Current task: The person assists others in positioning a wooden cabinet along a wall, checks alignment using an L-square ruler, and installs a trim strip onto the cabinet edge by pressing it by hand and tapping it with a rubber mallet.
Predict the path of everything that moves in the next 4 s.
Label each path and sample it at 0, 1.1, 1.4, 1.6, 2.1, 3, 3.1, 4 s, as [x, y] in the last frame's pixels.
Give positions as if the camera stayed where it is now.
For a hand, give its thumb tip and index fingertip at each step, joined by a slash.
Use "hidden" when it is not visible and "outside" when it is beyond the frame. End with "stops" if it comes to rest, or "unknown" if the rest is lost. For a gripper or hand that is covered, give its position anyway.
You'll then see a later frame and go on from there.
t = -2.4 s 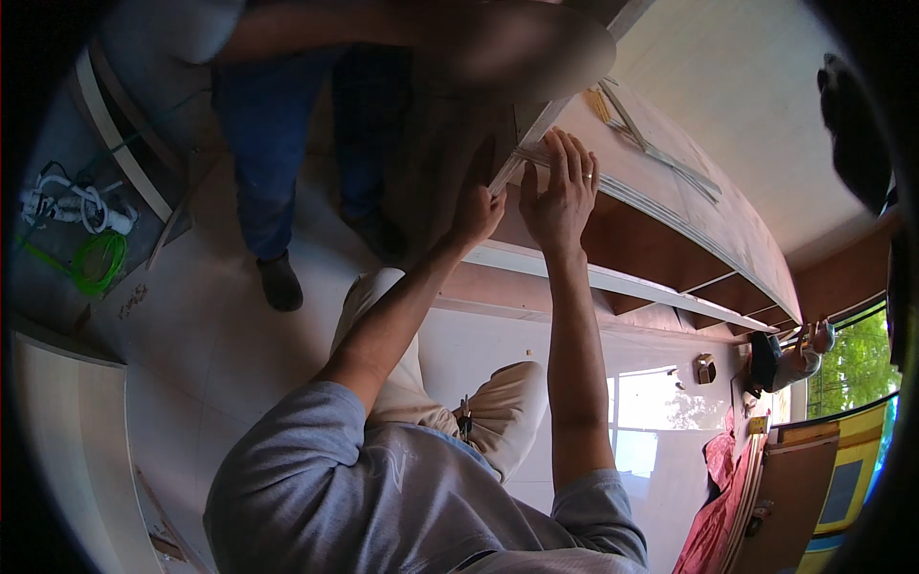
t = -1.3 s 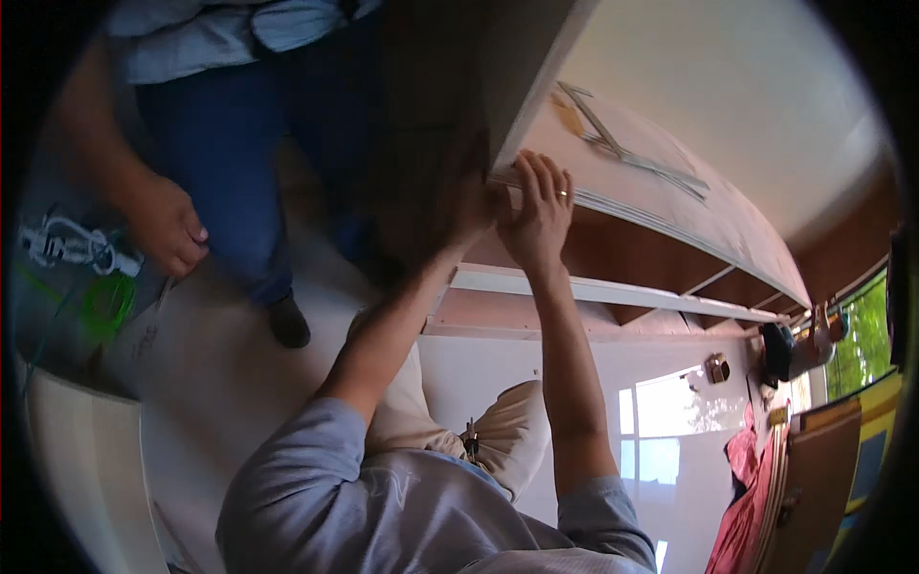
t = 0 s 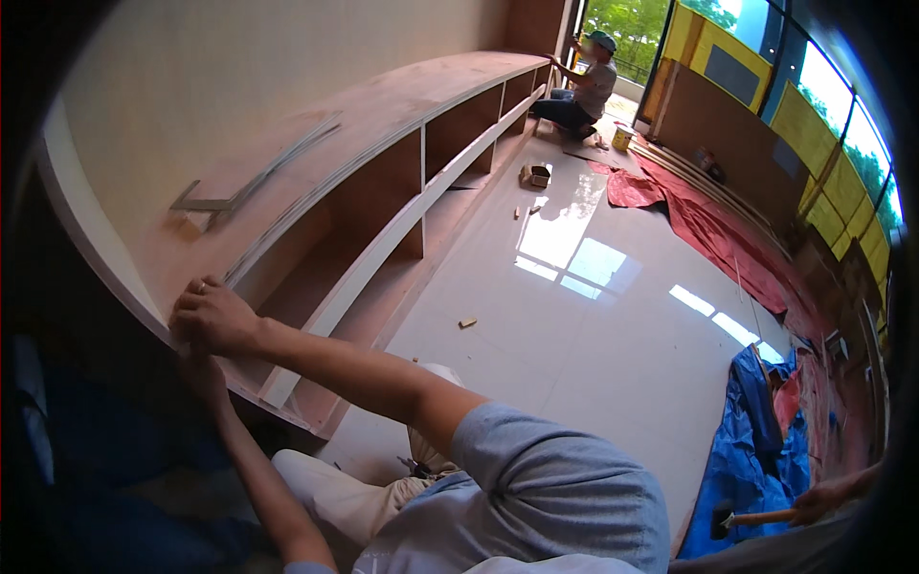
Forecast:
left hand: [199, 332]/[190, 325] [212, 330]/[199, 323] [218, 330]/[202, 326] [212, 330]/[203, 328] [205, 333]/[187, 325] [206, 323]/[193, 316] [196, 323]/[184, 315] [201, 339]/[188, 339]
right hand: [192, 332]/[184, 320] [203, 256]/[197, 243] [179, 241]/[178, 239] [186, 253]/[184, 251] [177, 250]/[178, 250] [180, 248]/[184, 251] [180, 260]/[182, 258] [214, 307]/[200, 291]

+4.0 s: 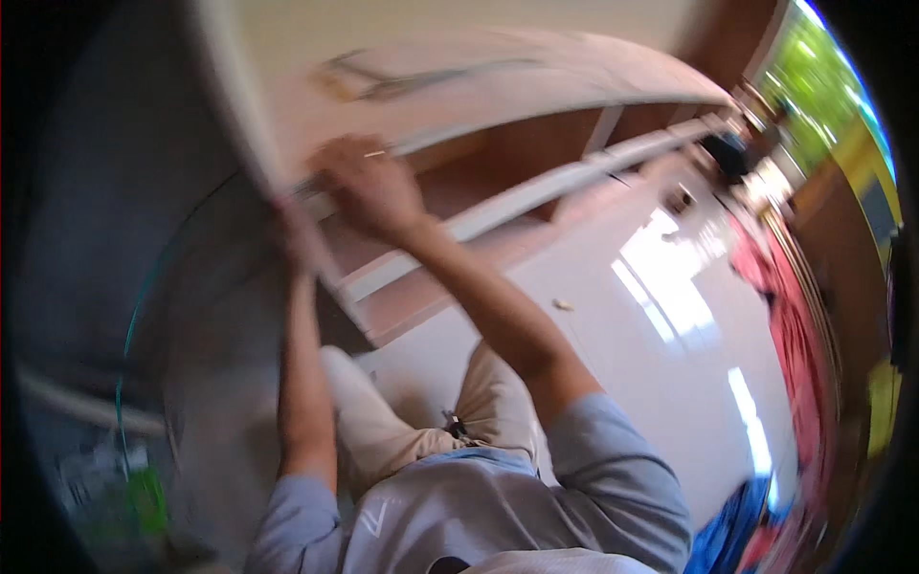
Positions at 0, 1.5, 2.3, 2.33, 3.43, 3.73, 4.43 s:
black rubber mallet with wooden handle: [173, 467] [173, 467] [173, 467] [173, 467] [332, 286] [388, 234] [403, 303]
left hand: [298, 211]/[285, 206] [287, 190]/[297, 181] [299, 197]/[310, 201] [297, 198]/[309, 202] [314, 302]/[331, 242] [416, 266]/[418, 250] [271, 2]/outside
right hand: [331, 187]/[323, 166] [329, 181]/[330, 147] [324, 185]/[326, 146] [320, 182]/[322, 145] [359, 353]/[356, 326] [420, 319]/[395, 285] [380, 305]/[385, 307]

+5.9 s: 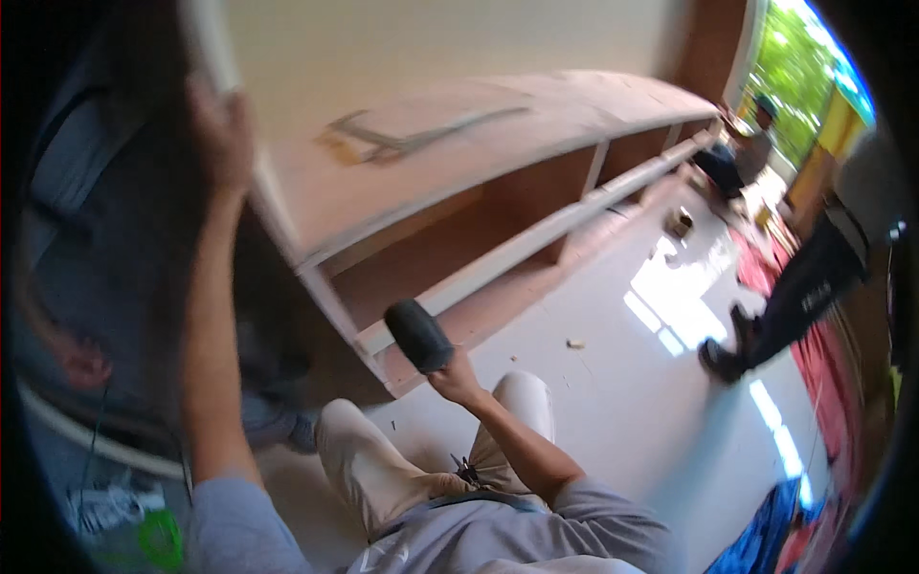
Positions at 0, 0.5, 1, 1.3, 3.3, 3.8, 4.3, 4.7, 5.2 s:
black rubber mallet with wooden handle: [427, 344] [438, 327] [442, 324] [436, 312] [319, 266] [338, 405] [327, 267] [343, 226] [362, 220]
right hand: [426, 361]/[419, 350] [431, 352]/[437, 352] [439, 363]/[436, 357] [428, 336]/[422, 335] [351, 291]/[361, 298] [361, 330]/[370, 326] [344, 238]/[343, 206] [342, 227]/[343, 208] [354, 232]/[352, 217]

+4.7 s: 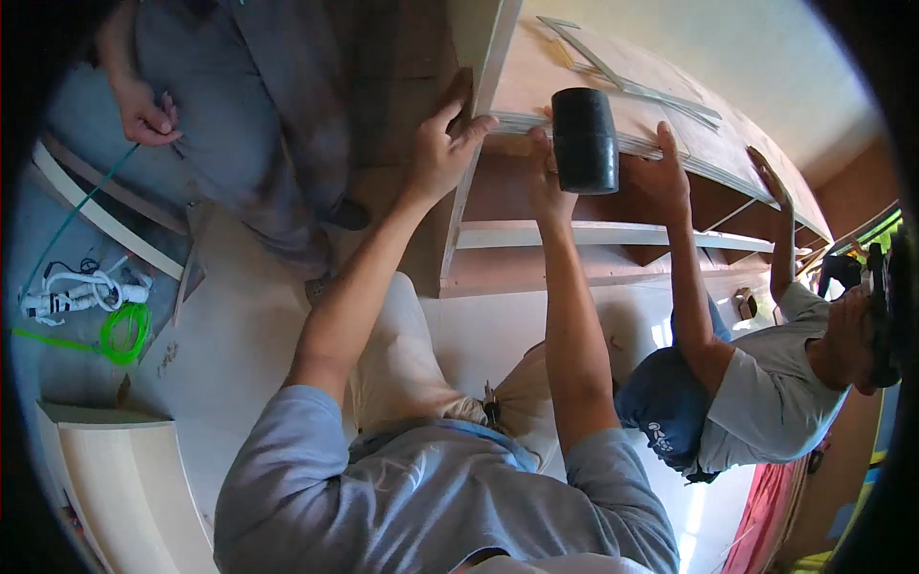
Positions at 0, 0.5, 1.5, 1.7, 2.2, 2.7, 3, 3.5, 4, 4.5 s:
black rubber mallet with wooden handle: [577, 146] [585, 151] [532, 331] [543, 340] [573, 334] [539, 325] [555, 303] [534, 317] [531, 312] [532, 305]
left hand: [496, 120]/[479, 92] [488, 124]/[480, 90] [518, 141]/[551, 122] [571, 148]/[599, 133] [581, 124]/[612, 111] [542, 105]/[545, 95] [534, 102]/[546, 89] [538, 99]/[542, 91] [524, 109]/[532, 102] [515, 115]/[530, 104]
right hand: [541, 138]/[553, 122] [548, 149]/[554, 136] [505, 299]/[502, 287] [520, 306]/[518, 296] [538, 307]/[535, 294] [514, 329]/[511, 320] [531, 324]/[533, 312] [513, 334]/[513, 326] [510, 325]/[512, 320] [510, 319]/[512, 314]

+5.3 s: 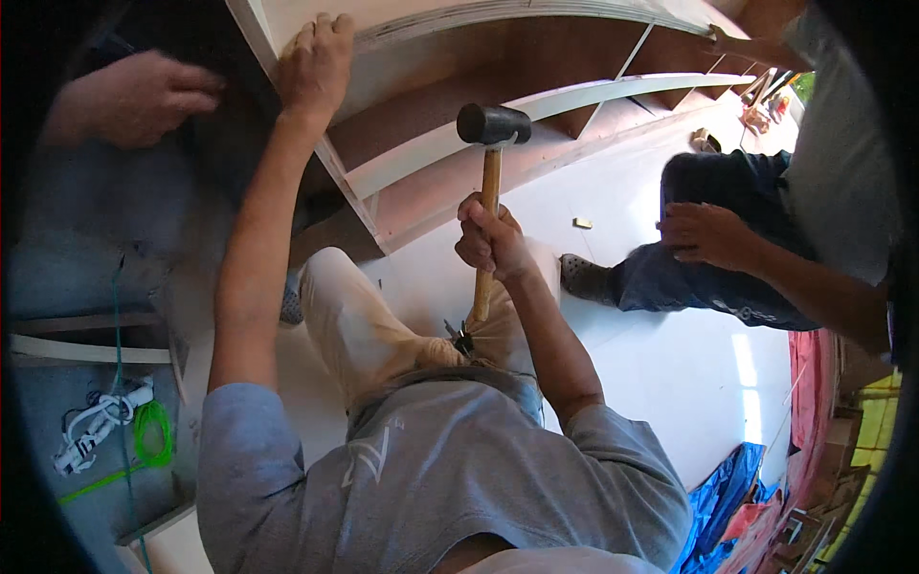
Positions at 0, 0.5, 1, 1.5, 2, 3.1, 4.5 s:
black rubber mallet with wooden handle: [491, 175] outside outside outside stops
left hand: [338, 34]/[338, 23] [336, 35]/[335, 26] [353, 35]/[353, 20] [345, 9]/[340, 6] [326, 30]/[323, 22] [359, 24]/[348, 16] [304, 193]/[275, 191]
right hand: [481, 202]/[467, 217] outside [303, 48]/[269, 21] [288, 214]/[237, 205] [319, 239]/[276, 238] [384, 12]/[380, 3] [412, 42]/[408, 18]

